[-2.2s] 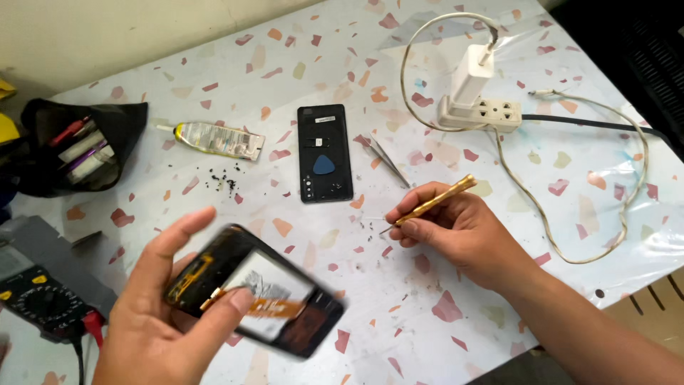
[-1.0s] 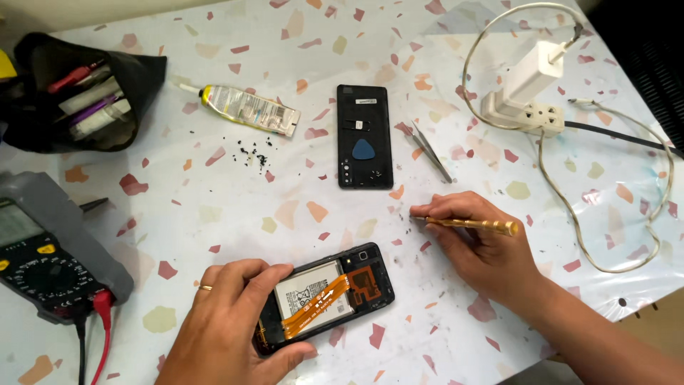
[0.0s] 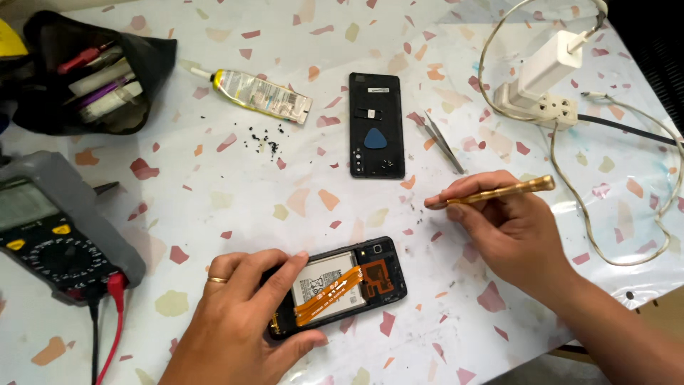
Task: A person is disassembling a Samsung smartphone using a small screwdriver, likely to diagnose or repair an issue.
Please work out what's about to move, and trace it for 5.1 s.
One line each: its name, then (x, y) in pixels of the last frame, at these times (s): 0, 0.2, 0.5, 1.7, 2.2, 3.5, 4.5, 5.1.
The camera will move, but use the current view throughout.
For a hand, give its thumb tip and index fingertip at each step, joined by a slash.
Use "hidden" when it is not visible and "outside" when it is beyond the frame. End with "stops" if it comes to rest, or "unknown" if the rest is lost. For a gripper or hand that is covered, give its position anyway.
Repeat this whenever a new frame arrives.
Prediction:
gold precision screwdriver: (494, 194) (456, 222) (445, 233) (424, 238) (415, 233) (406, 228) (425, 246) (416, 255)
left hand: (323, 339)/(300, 256) (321, 339)/(300, 260) (320, 339)/(299, 261) (322, 340)/(298, 264) (322, 339)/(298, 263) (401, 235)/(388, 210) (372, 332)/(346, 266) (372, 331)/(345, 267)
right hand: (450, 211)/(450, 196) (424, 238)/(423, 225) (412, 244)/(409, 234) (403, 246)/(399, 236) (398, 248)/(394, 238) (389, 258)/(394, 207) (429, 253)/(429, 209) (399, 272)/(420, 245)

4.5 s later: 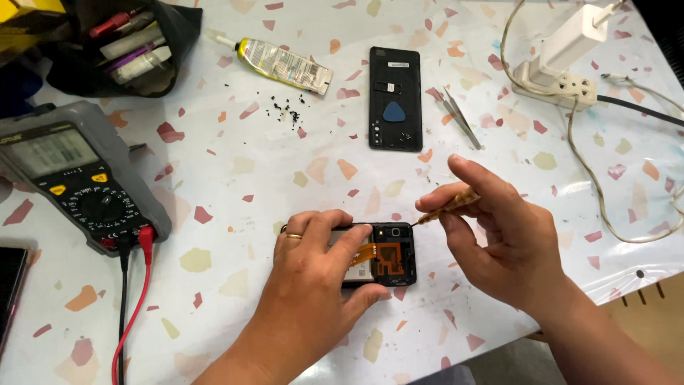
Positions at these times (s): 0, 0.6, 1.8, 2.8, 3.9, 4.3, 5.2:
gold precision screwdriver: (447, 207) (439, 214) (432, 211) (511, 161) (507, 167) (583, 136) (510, 179)
right hand: (449, 217)/(454, 169) (421, 232)/(443, 203) (425, 216)/(429, 186) (479, 177)/(486, 163) (473, 180)/(480, 166) (551, 143)/(556, 134) (466, 193)/(471, 176)

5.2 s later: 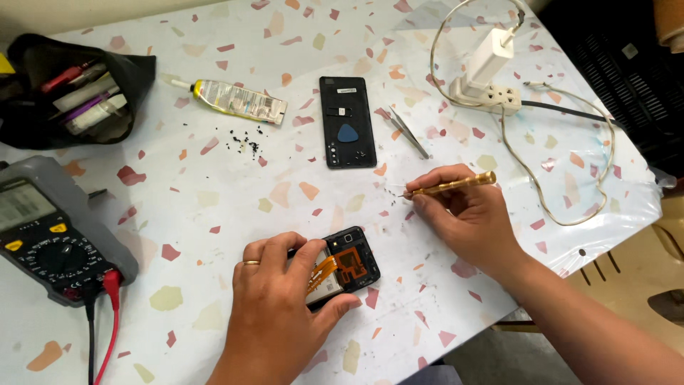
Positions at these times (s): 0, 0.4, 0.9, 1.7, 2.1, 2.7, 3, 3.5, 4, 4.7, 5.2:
gold precision screwdriver: (450, 185) (444, 187) (449, 188) (428, 246) (427, 247) (427, 252) (406, 254) (396, 260) (382, 265) (385, 265) (450, 251)
left hand: (356, 302)/(321, 246) (357, 302)/(322, 246) (357, 301)/(320, 246) (356, 298)/(314, 245) (356, 298)/(314, 245) (355, 299)/(314, 246) (356, 298)/(314, 245) (334, 292)/(315, 247) stops
right hand: (415, 202)/(416, 187) (411, 198)/(413, 186) (415, 200)/(418, 190) (399, 264)/(399, 252) (398, 265)/(394, 252) (396, 269)/(393, 258) (385, 275)/(387, 235) (393, 269)/(395, 232) (399, 264)/(379, 239) (390, 273)/(387, 246) (394, 261)/(387, 253)

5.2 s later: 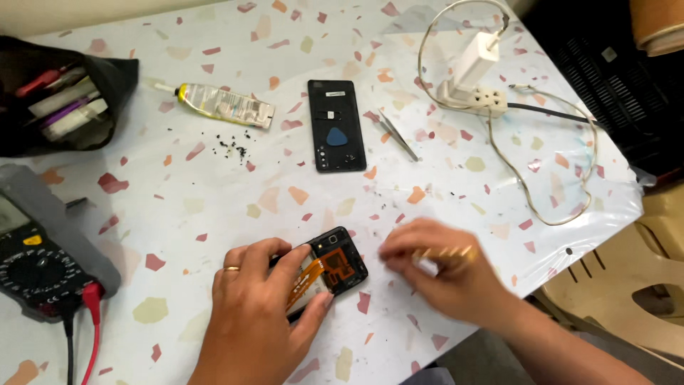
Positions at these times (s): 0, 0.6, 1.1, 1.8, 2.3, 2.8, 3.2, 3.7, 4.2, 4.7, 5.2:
opened smartphone with orange ribbon cable: (305, 277) (305, 275) (305, 275) (294, 279) (296, 277) (296, 279) stops
gold precision screwdriver: (440, 253) (437, 197) (432, 197) (410, 264) (397, 279) (395, 282) (394, 283) (372, 287) (360, 289) (322, 283) (330, 284)
left hand: (325, 295)/(306, 249) (324, 294)/(304, 248) (326, 296)/(304, 248) (310, 289)/(302, 250) (307, 290)/(303, 249) (308, 289)/(303, 249) (309, 290)/(303, 250) (309, 291)/(309, 252) (342, 288)/(340, 288) (317, 287)/(332, 273) (303, 308)/(317, 246)
right hand: (385, 265)/(378, 257) (404, 202)/(402, 192) (400, 203)/(397, 193) (372, 275)/(366, 266) (362, 292)/(353, 285) (361, 293)/(352, 285) (361, 297)/(352, 284) (347, 292)/(347, 293) (317, 304)/(369, 293) (333, 299)/(315, 278) (346, 287)/(324, 266)

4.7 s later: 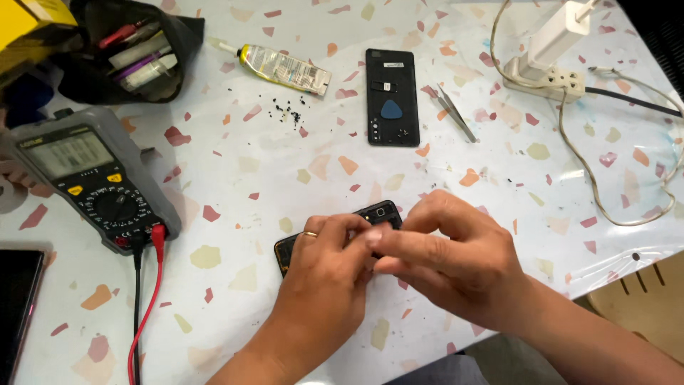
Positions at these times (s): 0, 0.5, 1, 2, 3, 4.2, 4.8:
opened smartphone with orange ribbon cable: (341, 243) (340, 245) (338, 251) (339, 226) (339, 231) (337, 237) (337, 238)
gold precision screwdriver: (379, 248) (386, 252) (391, 257) (488, 166) (493, 159) (407, 173) (406, 175)
left hand: (365, 256)/(381, 244) (348, 275)/(369, 215) (352, 278)/(368, 216) (344, 257)/(348, 207) (340, 261)/(349, 203) (343, 266)/(338, 192) (344, 267)/(339, 191)
right hand: (388, 265)/(374, 242) (400, 257)/(383, 232) (390, 268)/(385, 248) (453, 176)/(465, 162) (456, 173)/(466, 157) (378, 192)/(385, 180) (377, 194)/(383, 180)

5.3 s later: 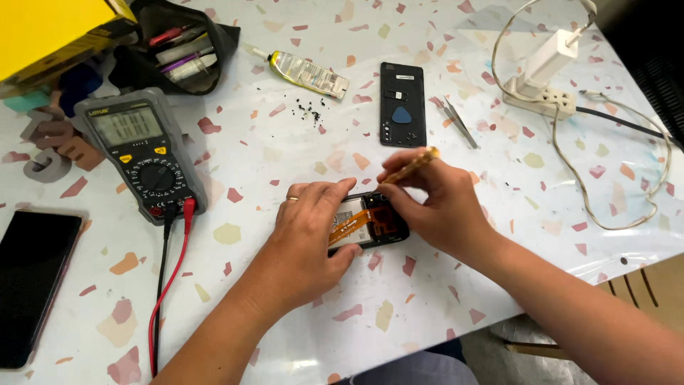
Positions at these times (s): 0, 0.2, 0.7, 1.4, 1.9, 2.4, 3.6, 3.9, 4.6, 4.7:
gold precision screwdriver: (408, 168) (385, 159) (379, 167) (379, 166) (381, 165) (528, 128) (493, 157) (468, 171) (456, 187) (455, 187)
right hand: (385, 186)/(390, 173) (369, 183)/(410, 103) (364, 183)/(368, 138) (363, 178)/(368, 145) (373, 176)/(361, 145) (498, 140)/(510, 122) (460, 172)/(467, 162) (438, 191)/(444, 178) (428, 208)/(431, 195) (429, 208)/(431, 195)

